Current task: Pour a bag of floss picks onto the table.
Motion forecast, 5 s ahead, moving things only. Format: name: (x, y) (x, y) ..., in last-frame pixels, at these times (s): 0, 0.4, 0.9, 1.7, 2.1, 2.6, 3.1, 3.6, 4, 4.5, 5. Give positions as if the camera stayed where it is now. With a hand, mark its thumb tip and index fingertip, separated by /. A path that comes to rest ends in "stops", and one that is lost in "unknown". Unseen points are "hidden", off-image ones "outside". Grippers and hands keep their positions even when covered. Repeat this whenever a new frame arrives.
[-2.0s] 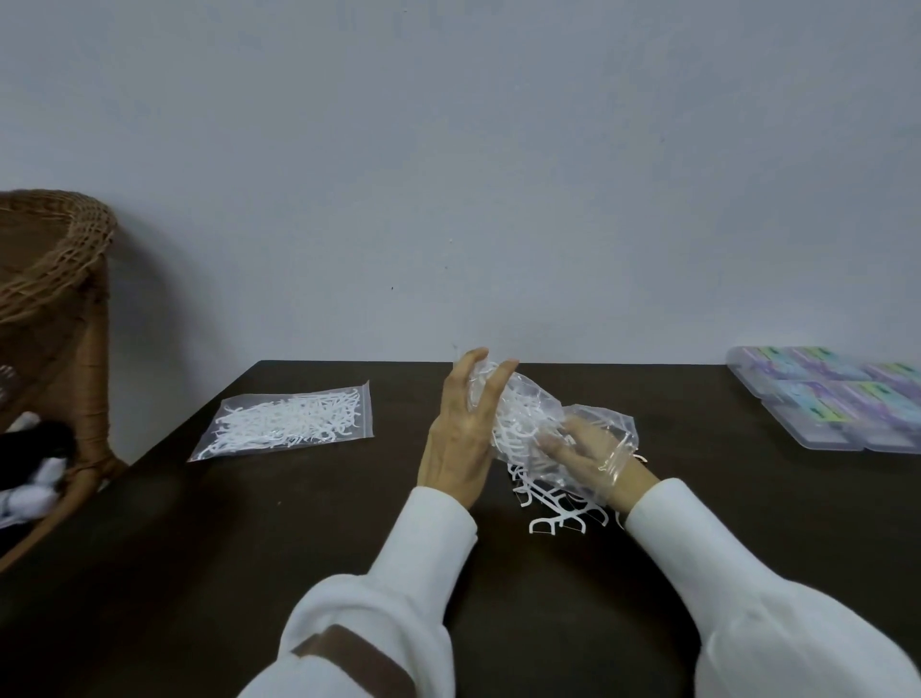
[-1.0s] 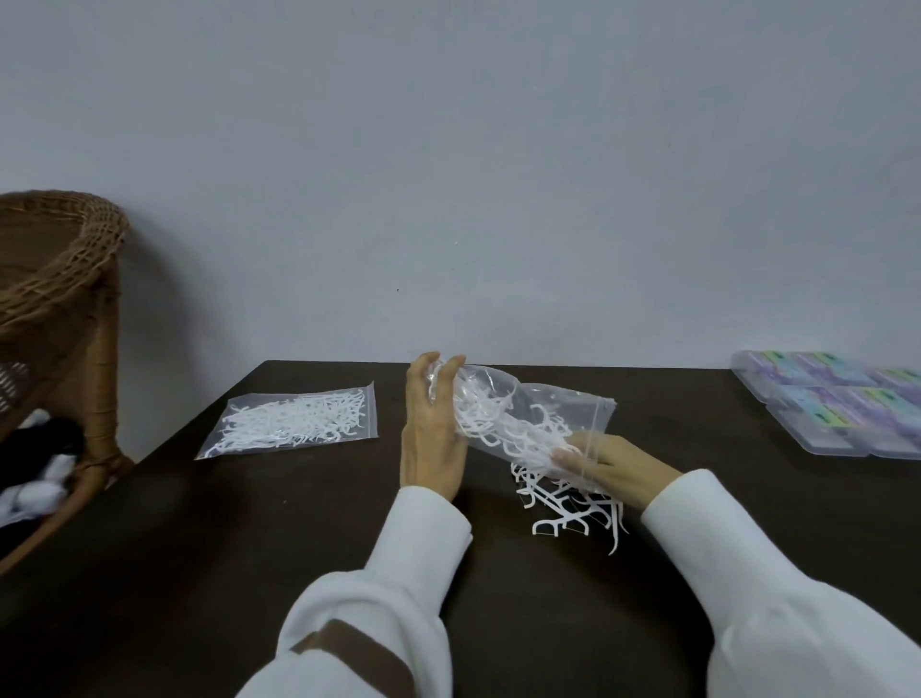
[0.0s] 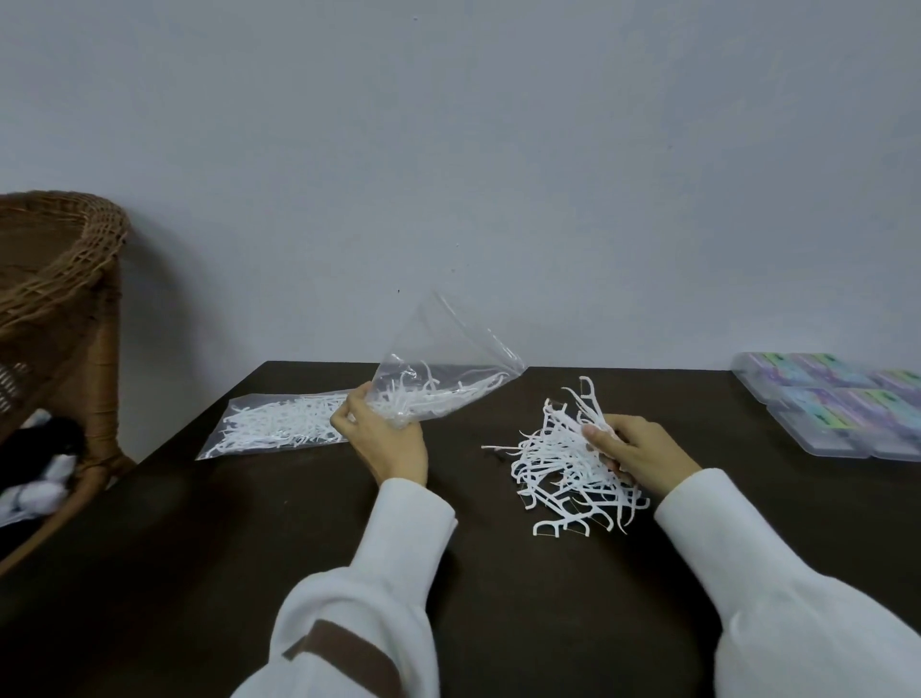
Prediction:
clear plastic zip bag: (443, 367) (458, 366) (497, 386) (553, 429) (546, 430) (517, 411) (458, 371) (492, 386) (511, 385) (524, 380) (520, 381)
left hand: (415, 416)/(375, 383) (426, 418)/(389, 382) (436, 428)/(423, 370) (486, 439)/(508, 364) (489, 436)/(506, 365) (427, 432)/(442, 361) (402, 421)/(375, 375) (437, 425)/(403, 373) (467, 409)/(401, 362) (463, 424)/(442, 374) (439, 379)/(436, 360)
right hand: (580, 424)/(594, 451) (577, 437)/(567, 410) (582, 397)/(566, 402) (556, 461)/(552, 453) (535, 470)/(538, 467) (559, 453)/(553, 455) (586, 449)/(583, 434) (591, 405)/(581, 394) (593, 414)/(605, 399) (595, 416)/(579, 383) (576, 440)/(557, 393)

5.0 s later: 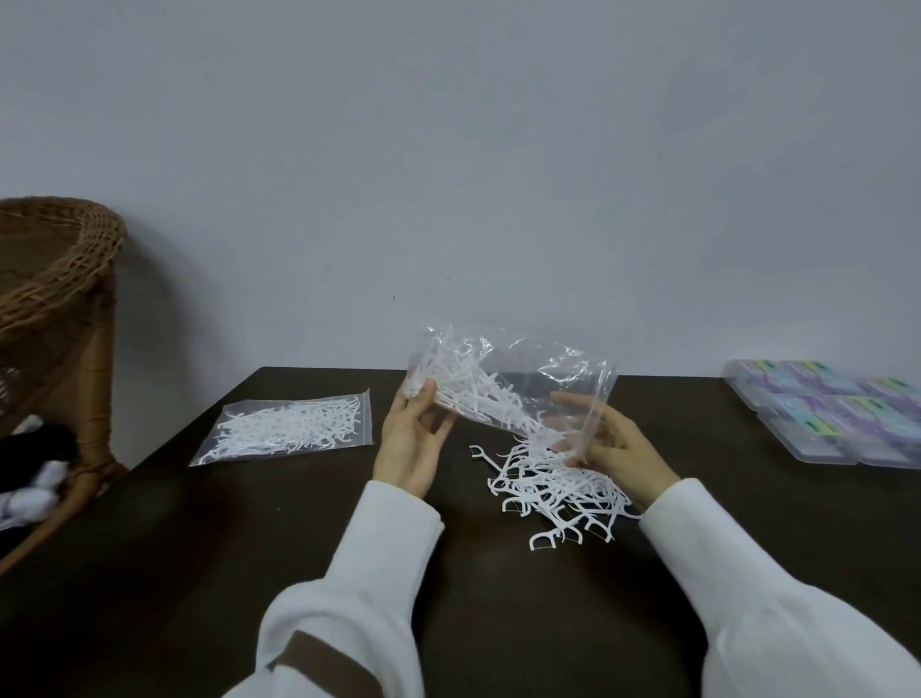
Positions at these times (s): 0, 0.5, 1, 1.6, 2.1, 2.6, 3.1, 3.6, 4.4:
clear plastic zip bag: (514, 387) (529, 401) (539, 402) (528, 414) (483, 388) (440, 376) (476, 375) (526, 408) (475, 374)
pile of white floss picks: (558, 489) (558, 489) (556, 484) (553, 478) (561, 471) (557, 477) (557, 484) stops
left hand: (433, 385)/(430, 367) (511, 422)/(476, 344) (504, 415)/(474, 343) (503, 424)/(476, 362) (472, 410)/(419, 374) (428, 394)/(373, 365) (459, 398)/(414, 364) (520, 427)/(467, 357) (453, 397)/(414, 366)
right hand: (569, 446)/(549, 399) (551, 449)/(542, 409) (529, 450)/(535, 418) (557, 437)/(555, 440) (580, 420)/(575, 418) (571, 455)/(567, 434) (568, 413)/(567, 403) (543, 467)/(541, 456) (545, 456)/(545, 418)

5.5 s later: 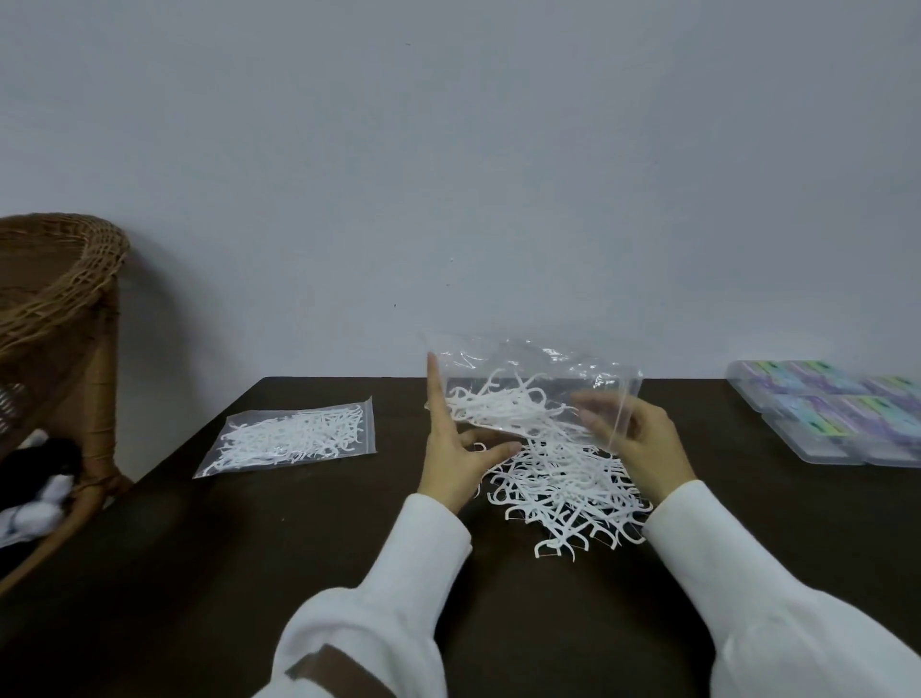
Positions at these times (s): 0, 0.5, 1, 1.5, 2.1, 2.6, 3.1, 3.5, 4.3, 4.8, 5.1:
clear plastic zip bag: (532, 391) (514, 412) (523, 438) (537, 440) (495, 420) (458, 415) (435, 411) (450, 407) (524, 439) (489, 416) (459, 411)
left hand: (524, 449)/(438, 350) (446, 439)/(420, 348) (480, 436)/(456, 385) (496, 470)/(515, 388) (437, 445)/(443, 402) (395, 444)/(401, 401) (383, 449)/(387, 406) (393, 451)/(405, 406) (492, 445)/(487, 402) (456, 419)/(441, 403) (421, 419)/(406, 403)
right hand: (575, 413)/(569, 398) (566, 424)/(563, 407) (534, 446)/(522, 438) (542, 458)/(541, 449) (565, 429)/(562, 436) (577, 429)/(577, 456) (596, 439)/(602, 466) (568, 449)/(562, 432) (538, 482)/(541, 455) (559, 453)/(564, 456) (576, 462)/(576, 451)

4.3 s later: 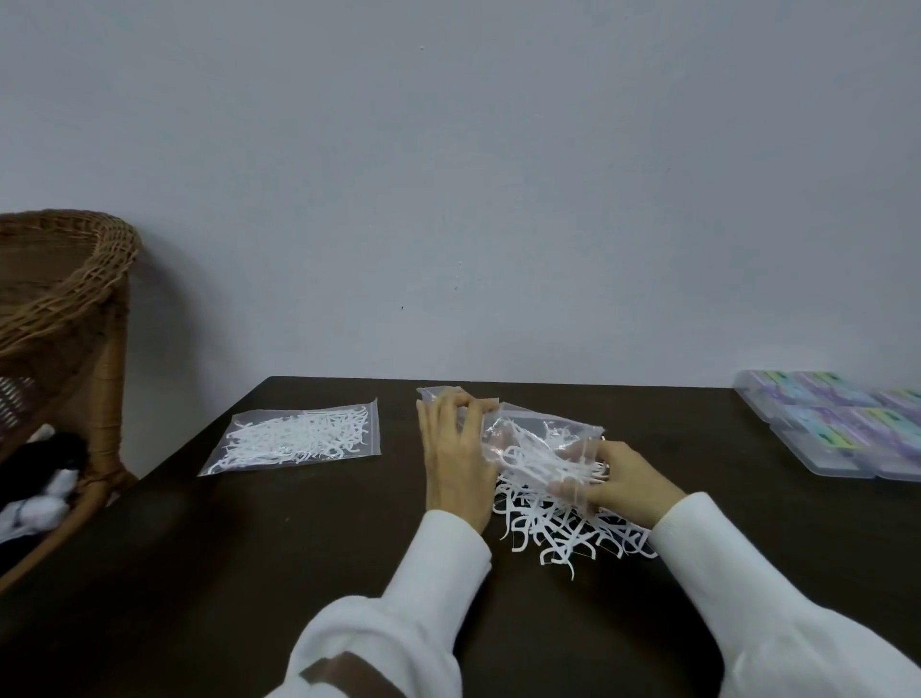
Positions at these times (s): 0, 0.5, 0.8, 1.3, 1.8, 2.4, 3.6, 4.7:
clear plastic zip bag: (530, 445) (495, 420) (465, 415) (467, 409) (483, 410) (470, 404) (483, 393) (522, 375)
left hand: (497, 450)/(493, 406) (462, 423)/(447, 406) (427, 422)/(412, 406) (420, 427)/(418, 403) (446, 423)/(442, 406) (431, 420)/(424, 407) (506, 411)/(475, 406) (466, 410)/(461, 385)
right hand: (544, 489)/(547, 460) (565, 459)/(570, 463) (582, 469)/(582, 458) (569, 481)/(559, 427) (552, 458)/(558, 451) (569, 455)/(571, 445) (543, 438)/(549, 416) (603, 412)/(600, 413)

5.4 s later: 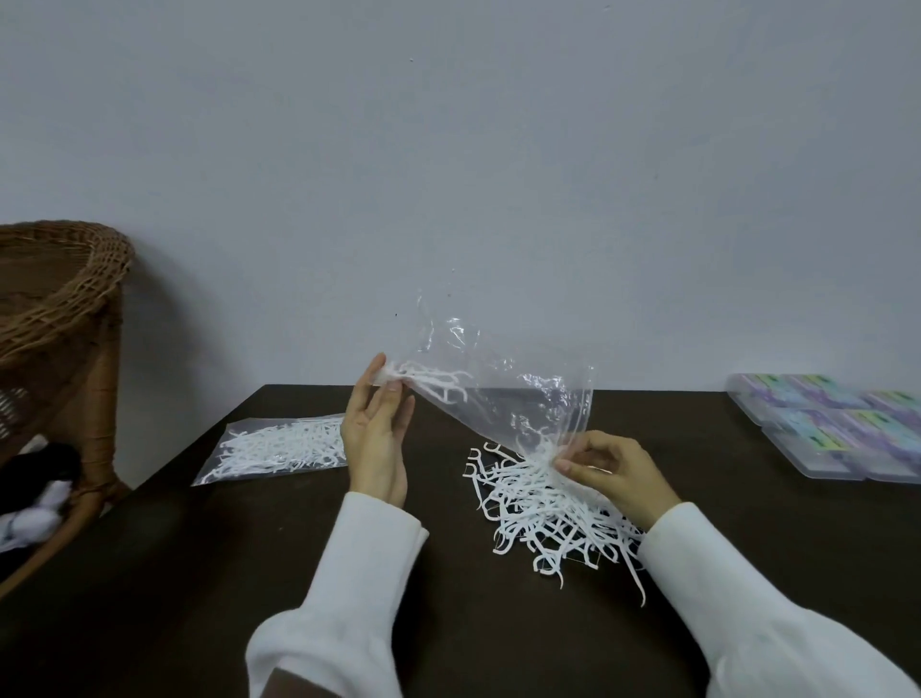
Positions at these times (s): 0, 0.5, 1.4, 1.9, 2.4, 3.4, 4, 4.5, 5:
clear plastic zip bag: (497, 389) (521, 395) (494, 392) (470, 402) (521, 412) (411, 425) (302, 479) (271, 537) (271, 538)
left hand: (399, 381)/(387, 357) (468, 389)/(439, 356) (438, 401)/(425, 374) (419, 404)/(411, 387) (420, 394)/(445, 388) (282, 470)/(270, 423) (109, 585)/(130, 486) (45, 594)/(75, 530) (98, 595)/(125, 516)
right hand: (553, 468)/(557, 465) (547, 468)/(551, 426) (545, 461)/(548, 468) (547, 460)/(552, 423) (589, 433)/(605, 397) (449, 415)/(471, 387) (310, 472)/(303, 428) (255, 559)/(269, 519) (239, 569)/(239, 513)

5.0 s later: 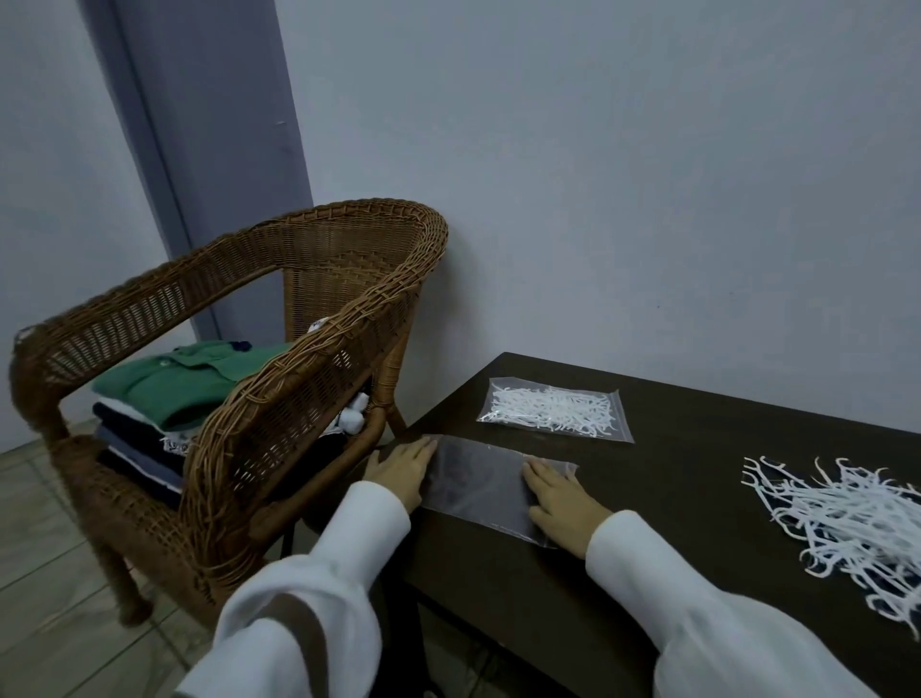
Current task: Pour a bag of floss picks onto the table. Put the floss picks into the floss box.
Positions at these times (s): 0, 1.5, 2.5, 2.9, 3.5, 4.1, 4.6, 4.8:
pile of white floss picks: (852, 527) (913, 549) (887, 537) (846, 524) (848, 517) (879, 514) stops
left hand: (415, 483)/(431, 430) outside/(912, 472) outside outside outside outside outside outside
right hand: (526, 498)/(520, 453) outside outside outside outside outside outside outside

